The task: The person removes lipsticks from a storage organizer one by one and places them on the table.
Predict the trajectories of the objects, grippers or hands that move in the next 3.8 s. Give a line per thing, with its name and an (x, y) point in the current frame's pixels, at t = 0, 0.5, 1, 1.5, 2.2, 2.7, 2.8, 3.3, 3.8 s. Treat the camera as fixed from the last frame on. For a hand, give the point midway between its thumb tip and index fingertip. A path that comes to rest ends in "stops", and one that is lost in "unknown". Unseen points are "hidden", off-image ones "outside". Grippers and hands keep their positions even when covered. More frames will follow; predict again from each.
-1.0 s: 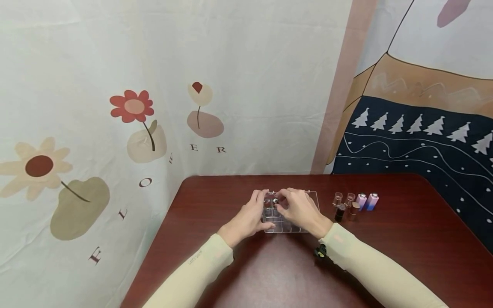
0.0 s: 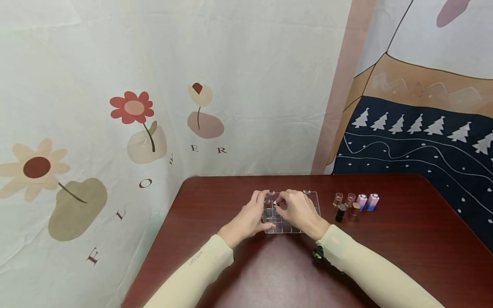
clear-capped lipstick with silver base: (276, 206) (276, 206) (276, 205) (278, 203) (282, 200) (290, 199) (292, 199) (305, 197) (324, 194)
right hand: (271, 206) (272, 205) (272, 204) (271, 201) (274, 198) (284, 197) (287, 197) (300, 194) (319, 191)

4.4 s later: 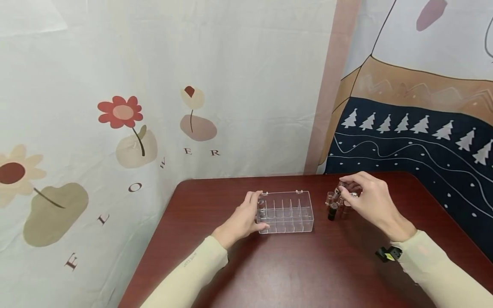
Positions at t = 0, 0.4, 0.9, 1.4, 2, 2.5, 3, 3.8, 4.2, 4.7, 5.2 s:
clear-capped lipstick with silver base: (337, 192) (350, 192) (357, 195) (358, 203) (354, 209) stops
right hand: (335, 186) (347, 187) (355, 191) (354, 200) (350, 205) (349, 205) (345, 198) (305, 195) (286, 197) (271, 200) (259, 205)

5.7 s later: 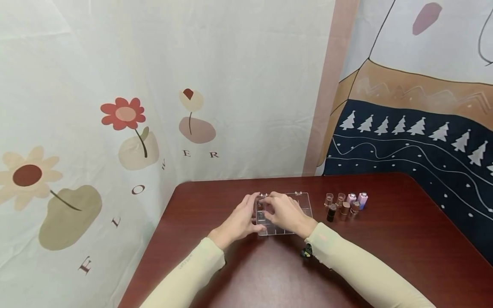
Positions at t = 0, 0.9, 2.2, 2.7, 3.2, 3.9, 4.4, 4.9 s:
clear-capped lipstick with silver base: (260, 209) (261, 207) (260, 207) (262, 204) (264, 201) (274, 196) (289, 194) (304, 195)
right hand: (256, 208) (254, 209) (254, 204) (255, 203) (257, 200) (270, 193) (283, 191) (299, 193)

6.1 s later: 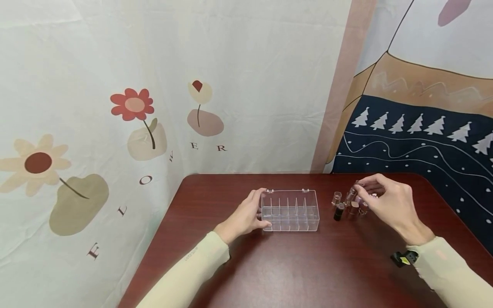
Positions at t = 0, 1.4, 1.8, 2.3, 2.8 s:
clear-capped lipstick with silver base: (351, 193) (377, 204) (376, 208) stops
right hand: (353, 187) (374, 198) (372, 204) (370, 207) (371, 208)

